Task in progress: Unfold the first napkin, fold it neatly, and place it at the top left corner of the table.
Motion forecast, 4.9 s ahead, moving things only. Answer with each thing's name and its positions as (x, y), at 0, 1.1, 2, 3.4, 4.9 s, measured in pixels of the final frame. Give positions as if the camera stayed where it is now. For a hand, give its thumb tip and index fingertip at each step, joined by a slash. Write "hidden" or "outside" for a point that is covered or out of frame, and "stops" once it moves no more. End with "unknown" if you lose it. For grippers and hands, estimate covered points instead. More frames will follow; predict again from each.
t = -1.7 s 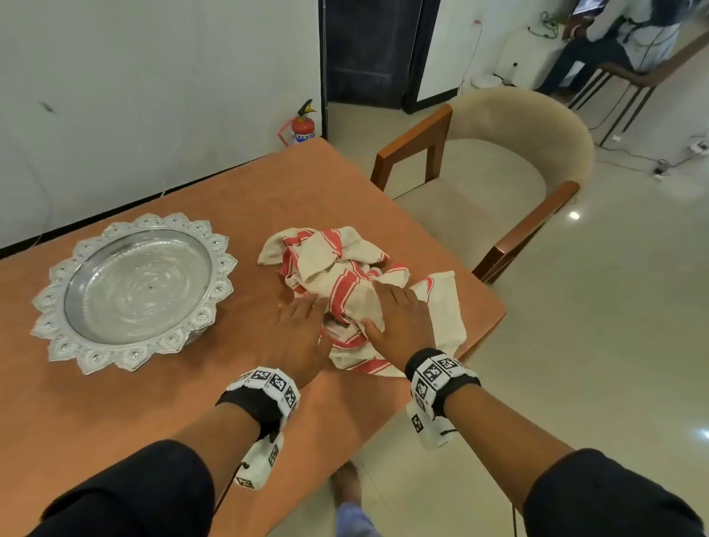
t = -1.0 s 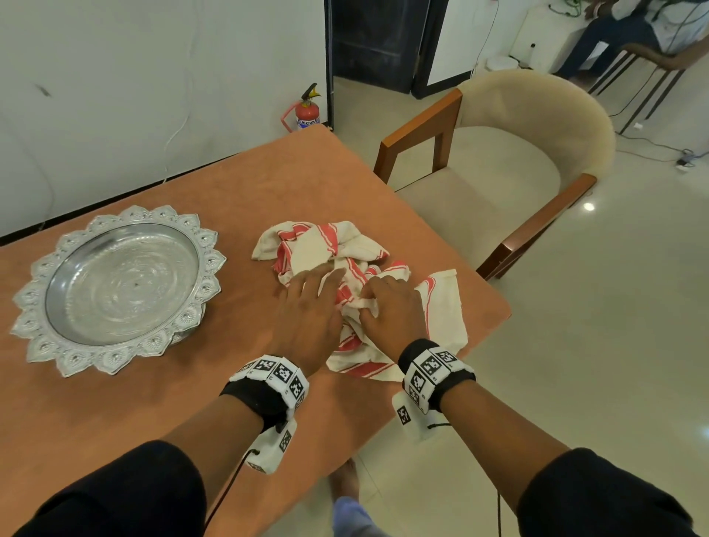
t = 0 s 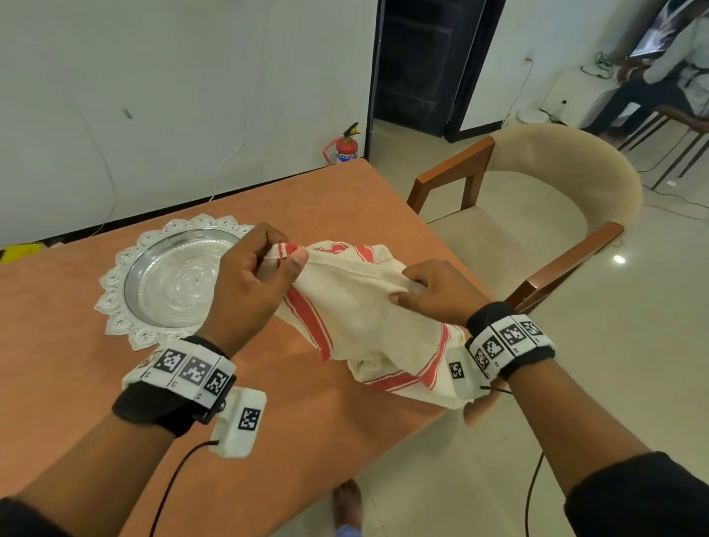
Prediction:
cream napkin with red stripes: (354, 310) outside outside (0, 511) (9, 504)
left hand: (300, 253)/(288, 263) outside outside outside outside
right hand: (386, 296)/(408, 299) (68, 368)/(69, 350) outside outside outside/(55, 492)

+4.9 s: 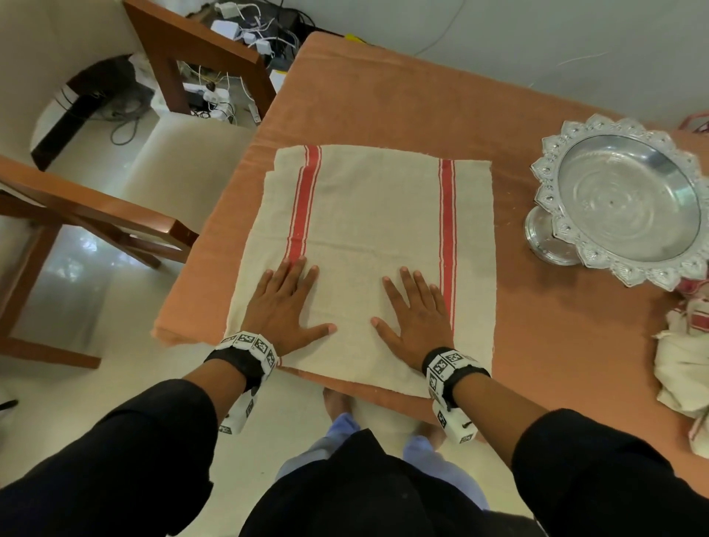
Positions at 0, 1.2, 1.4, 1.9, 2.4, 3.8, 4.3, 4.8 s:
cream napkin with red stripes: (368, 264) (368, 263) (368, 251) stops
left hand: (332, 323)/(313, 270) (285, 157)/(287, 154) (283, 133)/(287, 134) (299, 143)/(301, 122) (334, 159)/(324, 134) (364, 247)/(360, 216) (325, 272)/(309, 233) (349, 318)/(340, 271)
right hand: (378, 317)/(390, 279) (389, 168)/(385, 159) (387, 154)/(385, 152) (415, 156)/(413, 142) (456, 164)/(456, 154) (368, 248)/(375, 216) (412, 281)/(432, 250) (372, 320)/(388, 279)

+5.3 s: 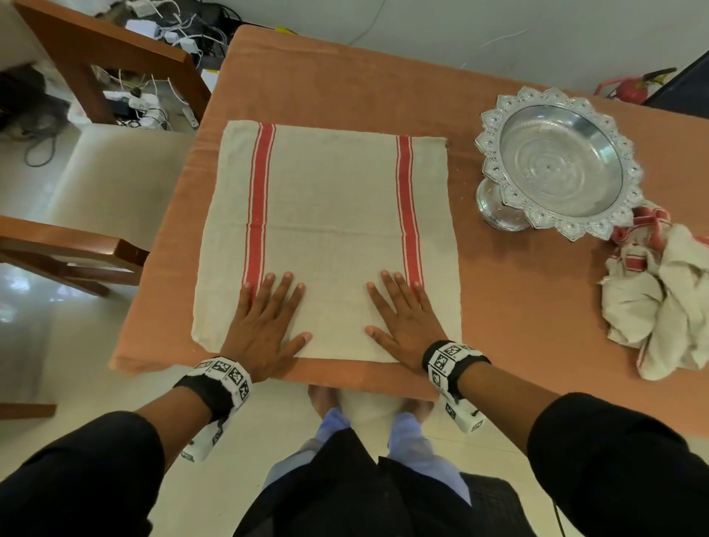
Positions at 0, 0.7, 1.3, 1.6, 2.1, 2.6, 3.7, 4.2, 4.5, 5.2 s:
cream napkin with red stripes: (330, 238) (329, 241) (328, 241) (327, 245) (329, 241) (324, 240) (310, 237) (283, 246) (273, 253) (270, 257)
left hand: (307, 335)/(299, 287) (399, 361)/(391, 342) (428, 348)/(424, 333) (452, 364)/(439, 347) (445, 360)/(442, 334) (410, 295)/(416, 298) (300, 285)/(313, 282) (218, 338)/(221, 330) (200, 361)/(202, 353) (188, 370)/(191, 364)
right hand: (371, 328)/(375, 287) (432, 351)/(433, 349) (436, 288)/(450, 272) (435, 269)/(444, 254) (408, 197)/(409, 180) (412, 169)/(415, 145) (377, 114)/(371, 111) (285, 116)/(299, 116) (261, 123)/(266, 114) (232, 127)/(242, 123)

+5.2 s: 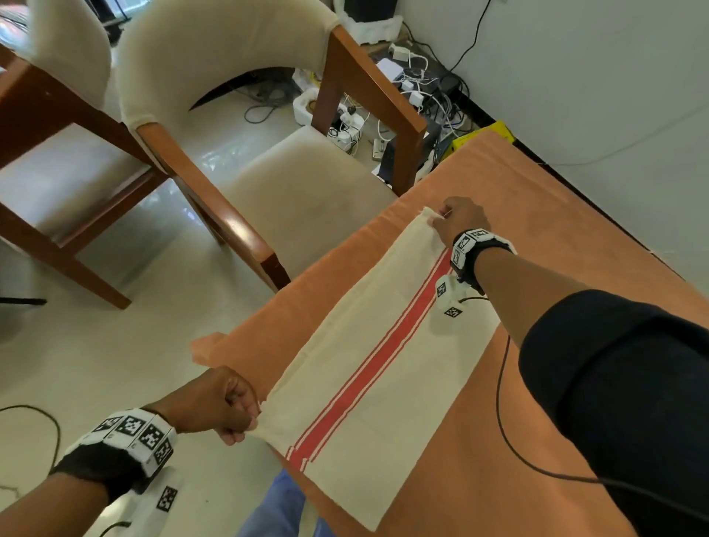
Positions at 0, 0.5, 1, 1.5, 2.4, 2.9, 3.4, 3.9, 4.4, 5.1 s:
cream napkin with red stripes: (382, 360) (381, 361) (379, 356) (383, 346) (391, 341) (389, 340) (385, 350) (380, 363) (364, 394) (363, 404)
left hand: (246, 425)/(252, 421) (248, 413)/(251, 412) (258, 373)/(252, 377) (409, 256)/(422, 231) (441, 228)/(444, 223) (444, 227)/(447, 219) (433, 224)/(436, 221) (388, 269)/(394, 266) (294, 367)/(302, 369) (261, 427)/(275, 423)
right hand: (430, 218)/(440, 220) (432, 218)/(445, 223) (451, 223)/(464, 218) (505, 279)/(514, 257) (522, 274)/(521, 273) (515, 279)/(517, 266) (514, 285)/(510, 275) (478, 350)/(477, 345) (402, 469)/(397, 462) (386, 536)/(377, 524)

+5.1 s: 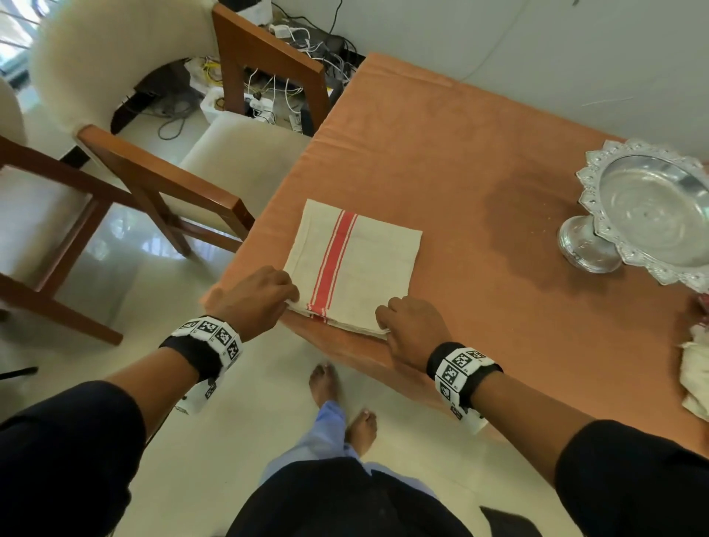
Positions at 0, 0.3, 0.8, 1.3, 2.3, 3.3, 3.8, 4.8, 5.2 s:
cream napkin with red stripes: (352, 268) (351, 269) (349, 271) (349, 271) (349, 271) (357, 232) (354, 234) (352, 251) (353, 254)
left hand: (283, 307)/(292, 301) (272, 312)/(282, 309) (341, 288)/(341, 249) (327, 288)/(324, 224) (329, 252)/(323, 203) (331, 167)/(327, 165) (315, 199)/(314, 196) (305, 261)/(299, 257) (343, 256)/(344, 230)
right hand: (401, 338)/(392, 332) (390, 346)/(390, 342) (355, 293)/(359, 263) (357, 289)/(374, 239) (386, 259)/(404, 227) (422, 196)/(423, 193) (405, 224)/(405, 222) (384, 287)/(393, 286) (353, 270)/(361, 239)

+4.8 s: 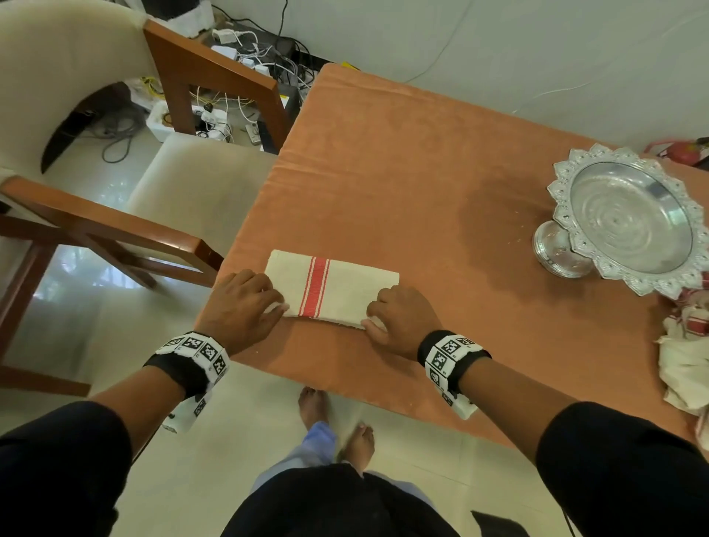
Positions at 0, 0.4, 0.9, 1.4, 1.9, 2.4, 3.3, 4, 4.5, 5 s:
cream napkin with red stripes: (330, 289) (332, 290) (332, 290) (330, 289) (325, 288) (317, 285) (294, 283) (284, 286) (293, 285) (293, 285)
left hand: (281, 308)/(275, 303) (321, 294)/(319, 264) (311, 292)/(300, 258) (376, 280)/(378, 265) (397, 344)/(373, 324) (368, 316)/(352, 321) (279, 290)/(267, 289) (267, 289)/(250, 299) (276, 296)/(284, 259) (271, 292)/(279, 257)
right hand: (369, 324)/(378, 320) (333, 307)/(339, 271) (371, 306)/(379, 269) (397, 281)/(398, 276) (391, 282)/(395, 271) (383, 263)/(373, 266) (279, 252)/(282, 247) (284, 259)/(282, 246) (299, 299)/(309, 256) (300, 305)/(311, 254)

